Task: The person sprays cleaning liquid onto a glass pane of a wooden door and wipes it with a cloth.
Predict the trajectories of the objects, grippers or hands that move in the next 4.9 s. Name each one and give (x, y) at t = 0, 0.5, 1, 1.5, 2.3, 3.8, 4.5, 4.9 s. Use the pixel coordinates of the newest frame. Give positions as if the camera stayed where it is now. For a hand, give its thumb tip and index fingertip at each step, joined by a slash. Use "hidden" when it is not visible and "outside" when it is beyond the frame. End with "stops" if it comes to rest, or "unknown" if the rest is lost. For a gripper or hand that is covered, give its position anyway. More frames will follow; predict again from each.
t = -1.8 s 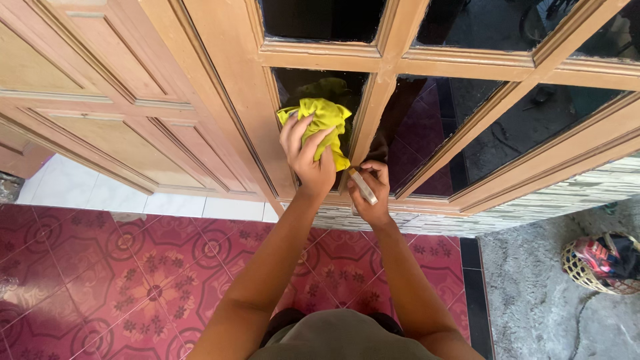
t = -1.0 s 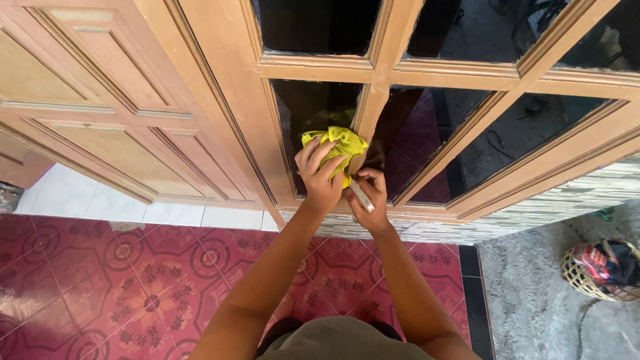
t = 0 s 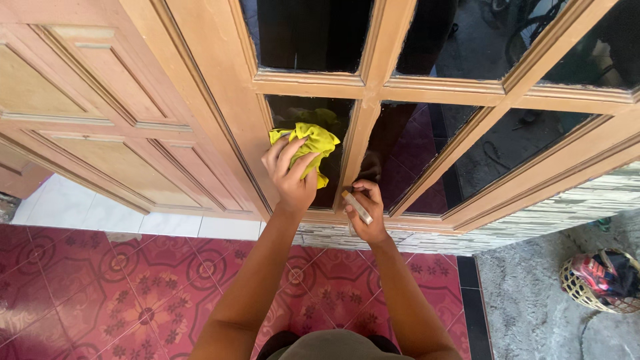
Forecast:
yellow cloth: (308, 146) (314, 158) (316, 167) (319, 177) (318, 181) (310, 195) (312, 232) (327, 213)
left hand: (311, 164)/(315, 155) (317, 173)/(322, 166) (318, 177)/(322, 172) (321, 190)/(323, 183) (320, 194)/(324, 187) (308, 212)/(315, 199) (300, 223)/(295, 212) (314, 205)/(306, 194)

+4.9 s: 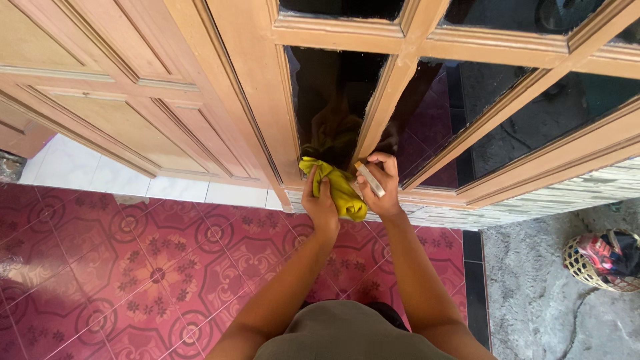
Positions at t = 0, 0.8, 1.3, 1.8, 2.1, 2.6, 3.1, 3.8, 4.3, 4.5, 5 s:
yellow cloth: (337, 188) (339, 185) (339, 188) (337, 173) (336, 170) (319, 139) (300, 143) (323, 152) (340, 156) (342, 123) (336, 170)
clear spray bottle with orange nozzle: (369, 181) (371, 181) (372, 184) (387, 182) (385, 197) (391, 205) (390, 205) (384, 199) (399, 193) stops
left hand: (325, 180)/(317, 168) (325, 175)/(315, 164) (324, 177)/(316, 167) (320, 163)/(311, 151) (324, 158)/(311, 146) (321, 147)/(310, 122) (301, 152)/(294, 131) (324, 166)/(336, 158) (338, 166)/(349, 165) (340, 138)/(351, 130) (336, 181)/(341, 179)
right hand: (359, 175)/(359, 173) (359, 177)/(359, 173) (360, 176)/(361, 174) (373, 170)/(369, 169) (371, 183)/(368, 182) (382, 194)/(377, 196) (383, 193)/(375, 195) (375, 188)/(372, 191) (393, 182)/(387, 182) (399, 177)/(392, 180) (395, 179)/(390, 178)

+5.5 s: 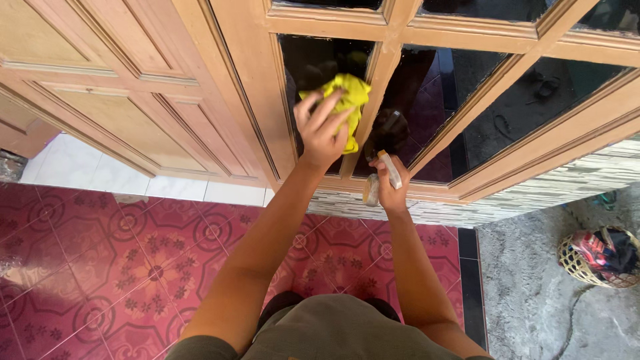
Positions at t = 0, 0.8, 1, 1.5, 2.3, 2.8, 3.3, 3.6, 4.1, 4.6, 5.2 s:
yellow cloth: (342, 103) (320, 174) (310, 178) (324, 200) (321, 189) (316, 149) (319, 169) (310, 110) (307, 147) (335, 101) (319, 161)
clear spray bottle with orange nozzle: (386, 174) (382, 172) (381, 170) (359, 162) stops
left hand: (342, 118)/(349, 108) (316, 181)/(321, 175) (308, 180)/(309, 167) (316, 187)/(303, 180) (314, 180)/(304, 171) (313, 146)/(302, 129) (316, 168)/(307, 152) (313, 116)/(307, 92) (316, 155)/(313, 140) (347, 121)/(350, 108) (325, 170)/(325, 166)
right hand: (380, 162)/(374, 163) (373, 160)/(368, 161) (371, 159)/(368, 160) (345, 155)/(349, 150) (347, 153)/(353, 150) (351, 153)/(354, 151) (351, 154)/(356, 152) (353, 156)/(357, 154) (352, 157)/(356, 153) stops

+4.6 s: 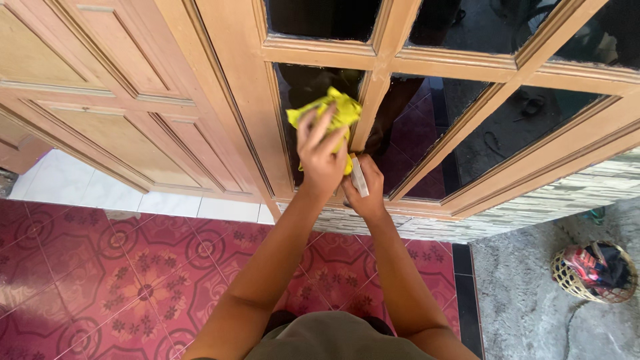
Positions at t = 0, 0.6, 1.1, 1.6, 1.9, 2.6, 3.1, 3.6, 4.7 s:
yellow cloth: (329, 117) (315, 174) (338, 107) (321, 181) (323, 215) (334, 255) (332, 224) (332, 224) (410, 192)
clear spray bottle with orange nozzle: (358, 178) (356, 178) (357, 183) (357, 181) (356, 184) (336, 207) (308, 193) (313, 189) (359, 194)
left hand: (341, 136)/(343, 124) (321, 183)/(320, 179) (349, 127)/(353, 115) (324, 192)/(327, 188) (315, 207)/(320, 200) (345, 218)/(342, 199) (321, 197)/(320, 190) (322, 199)/(322, 188) (371, 203)/(367, 183)
right hand: (345, 176)/(348, 163) (344, 174)/(348, 166) (344, 175)/(348, 165) (348, 177)/(348, 168) (346, 181)/(345, 176) (316, 217)/(332, 189) (323, 233)/(331, 209) (333, 228)/(337, 207) (409, 195)/(422, 179)

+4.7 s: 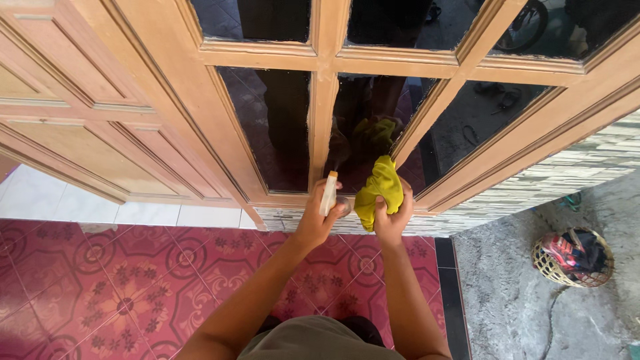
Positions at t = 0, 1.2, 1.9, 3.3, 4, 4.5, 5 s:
yellow cloth: (380, 191) (338, 161) (337, 165) (369, 145) (344, 144) (362, 145) (361, 154)
clear spray bottle with orange nozzle: (330, 196) (274, 166) stops
left hand: (342, 204)/(337, 185) (284, 169)/(289, 161) stops
right hand: (380, 195)/(392, 178) (327, 170)/(334, 155) (334, 169)/(338, 153) (365, 149)/(374, 133) (351, 147)/(360, 132) (362, 150)/(371, 134) (359, 160)/(361, 141)

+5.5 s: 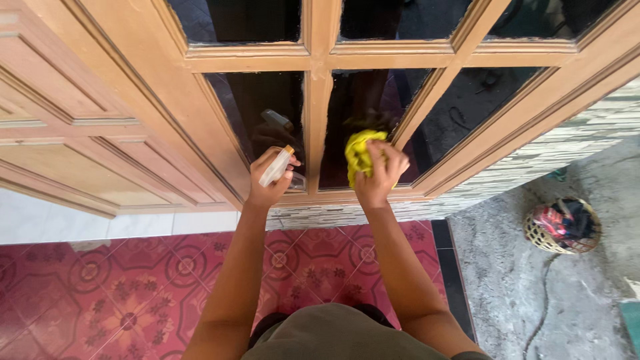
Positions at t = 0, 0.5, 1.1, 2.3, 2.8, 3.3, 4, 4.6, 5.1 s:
yellow cloth: (363, 153) (349, 156) (354, 160) (358, 131) (358, 147) (349, 136) (368, 149) (367, 155) (351, 147)
clear spray bottle with orange nozzle: (280, 169) (278, 169) (279, 173) (318, 177) (319, 180) (311, 179) stops
left hand: (291, 169)/(293, 159) (291, 169)/(292, 159) (289, 171)/(293, 162) (331, 176)/(334, 169) (329, 182)/(333, 176) (319, 184)/(325, 181) stops
right hand: (365, 162)/(361, 141) (352, 164)/(349, 146) (348, 161)/(353, 146) (348, 135)/(361, 119) (356, 152)/(360, 136) (351, 135)/(361, 119) (366, 147)/(374, 133) (364, 154)/(365, 138) (352, 151)/(348, 133)

